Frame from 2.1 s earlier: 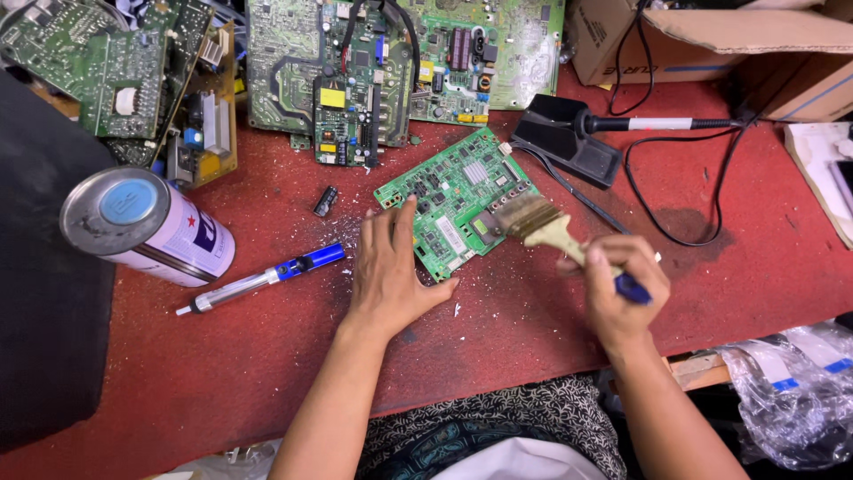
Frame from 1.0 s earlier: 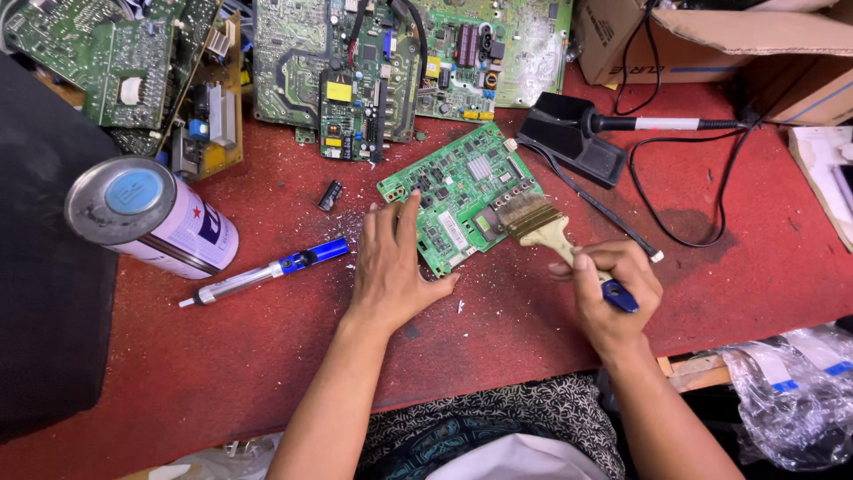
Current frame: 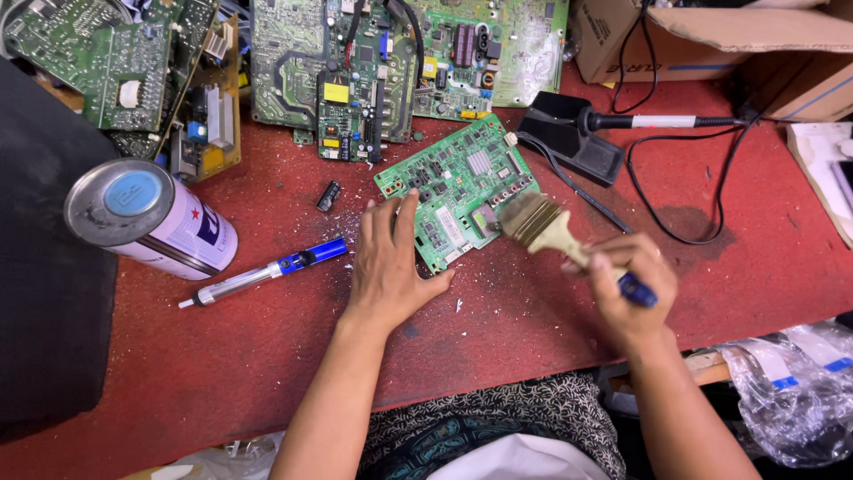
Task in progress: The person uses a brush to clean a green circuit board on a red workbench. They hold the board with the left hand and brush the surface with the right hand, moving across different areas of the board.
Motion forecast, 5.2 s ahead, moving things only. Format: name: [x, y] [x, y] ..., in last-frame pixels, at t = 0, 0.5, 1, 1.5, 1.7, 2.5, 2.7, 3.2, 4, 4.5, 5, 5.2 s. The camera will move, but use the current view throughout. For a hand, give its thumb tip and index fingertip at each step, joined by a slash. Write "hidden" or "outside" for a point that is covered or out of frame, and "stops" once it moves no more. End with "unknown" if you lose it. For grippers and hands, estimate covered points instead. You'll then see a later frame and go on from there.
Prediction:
green circuit board: [457, 191] [459, 189] [468, 176] [476, 171] [476, 170] [472, 171] [464, 179] [474, 210] [471, 199] [468, 206] [473, 207] [476, 204]
paintbrush with blue-tipped handle: [572, 247] [609, 223] [604, 225] [612, 206] [577, 199] [626, 178] [644, 183] [538, 193] [506, 214] [532, 214] [561, 190] [560, 193]
left hand: [447, 274]/[415, 192] [446, 272]/[415, 190] [442, 259]/[429, 190] [418, 238]/[425, 196] [415, 237]/[424, 195] [423, 244]/[422, 194] [445, 256]/[415, 192] [448, 282]/[404, 189] [463, 258]/[440, 192] [460, 279]/[399, 197] [455, 285]/[401, 193] [463, 276]/[398, 188]
right hand: [592, 253]/[593, 268] [623, 229]/[626, 244] [619, 236]/[623, 241] [665, 223]/[655, 217] [611, 198]/[612, 202] [647, 171]/[652, 178] [672, 167]/[666, 182] [571, 190]/[566, 177] [521, 222]/[519, 216] [562, 203]/[559, 207] [589, 182]/[590, 183] [594, 191]/[594, 195]

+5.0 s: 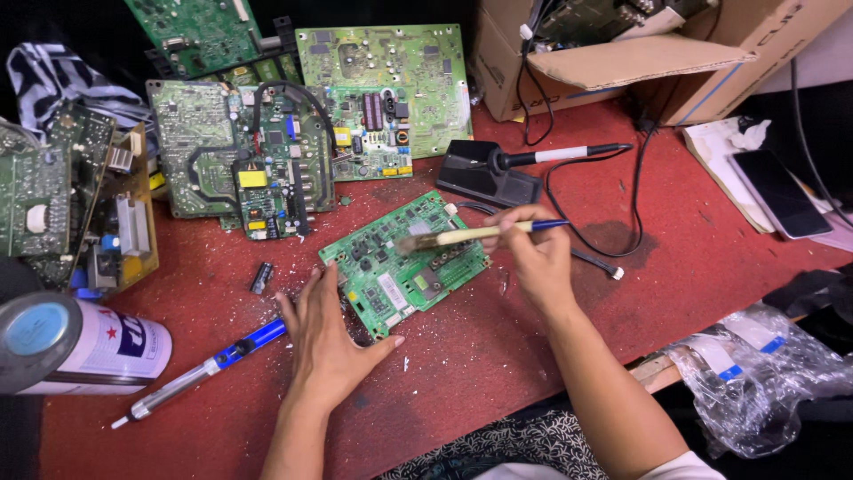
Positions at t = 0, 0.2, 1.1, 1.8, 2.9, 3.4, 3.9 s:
paintbrush with blue-tipped handle: [480, 233] [480, 237] [477, 247] [510, 237] [497, 234] [513, 229] [491, 246]
left hand: [400, 341]/[330, 263] [403, 333]/[324, 260] [388, 329]/[332, 257] [385, 325]/[334, 253] [363, 340]/[306, 263] [369, 339]/[319, 261] [368, 337]/[319, 260]
right hand: [504, 223]/[505, 223] [509, 230]/[510, 233] [493, 238]/[489, 232] [524, 221]/[518, 217] [513, 220]/[508, 221] [529, 212]/[524, 217] [501, 240]/[498, 243]

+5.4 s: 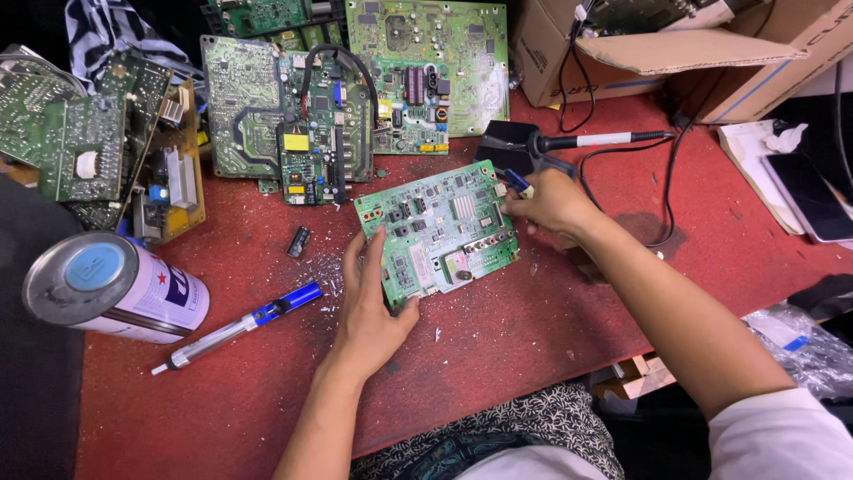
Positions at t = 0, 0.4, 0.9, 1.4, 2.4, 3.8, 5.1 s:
green circuit board: [437, 232] [439, 232] [438, 234] [439, 233] [440, 233] [433, 245] [430, 249]
paintbrush with blue-tipped handle: [545, 211] [527, 208] [522, 202] [538, 205] [603, 154] [484, 214] [480, 229]
right hand: [501, 212]/[509, 209] [500, 211]/[511, 197] [502, 208]/[507, 206] [498, 212]/[504, 209] [612, 99]/[607, 118] [487, 224]/[486, 225] [486, 230]/[483, 238]

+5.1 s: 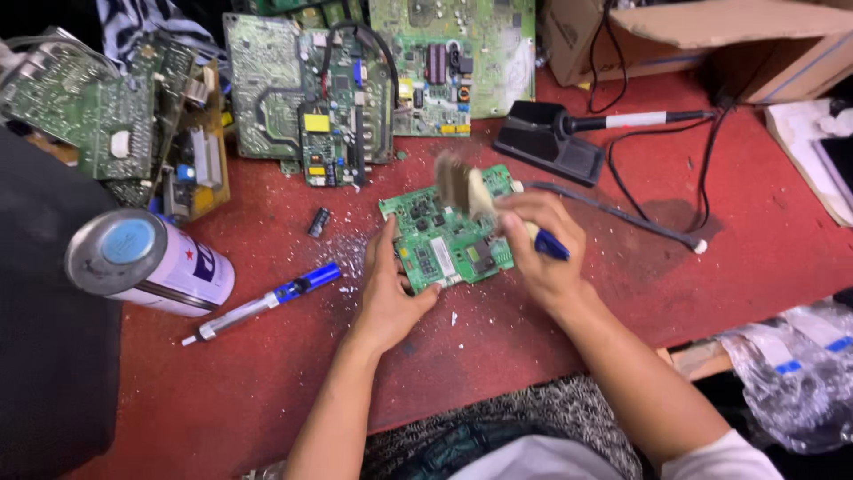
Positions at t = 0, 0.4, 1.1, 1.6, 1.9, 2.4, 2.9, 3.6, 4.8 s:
green circuit board: [449, 232] [454, 232] [464, 230] [464, 230] [463, 229] [460, 227] [467, 226] stops
paintbrush with blue-tipped handle: [500, 212] [505, 236] [532, 215] [528, 212] [529, 211] [506, 189] [501, 168] [568, 173] [566, 210]
right hand: [506, 213]/[503, 222] [514, 237]/[509, 250] [529, 223]/[530, 221] [531, 206]/[532, 214] [534, 200]/[535, 210] [519, 181]/[513, 189] [501, 162]/[504, 171] [569, 171]/[572, 178] [576, 190]/[568, 205]

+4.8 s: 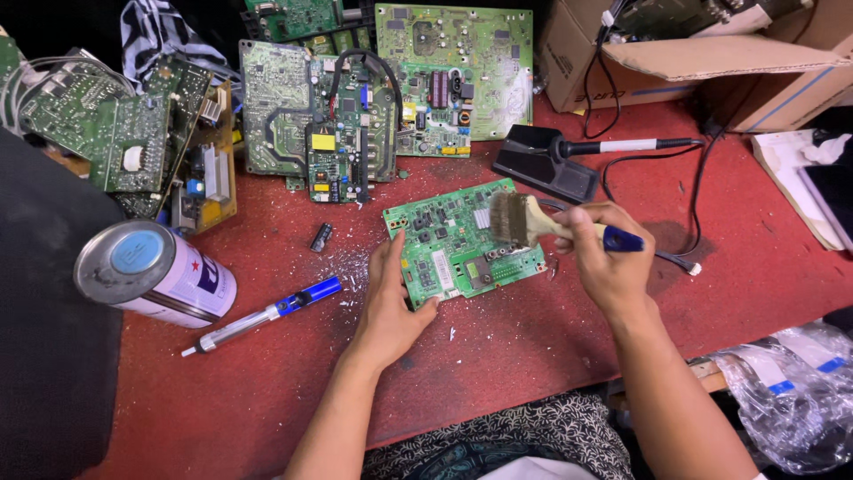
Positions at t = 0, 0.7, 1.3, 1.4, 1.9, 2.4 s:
paintbrush with blue-tipped handle: [560, 229] [540, 236] [537, 220] [516, 228] [512, 232] [459, 253]
left hand: [432, 305]/[398, 229] [435, 304]/[398, 229] [429, 301]/[399, 225] [431, 302]/[395, 222] [426, 301]/[377, 219] [424, 303]/[371, 217]
right hand: [569, 211]/[561, 225] [539, 232]/[540, 241] [546, 217]/[543, 227] [523, 235]/[520, 244] [520, 224]/[516, 235] [465, 244]/[466, 260]

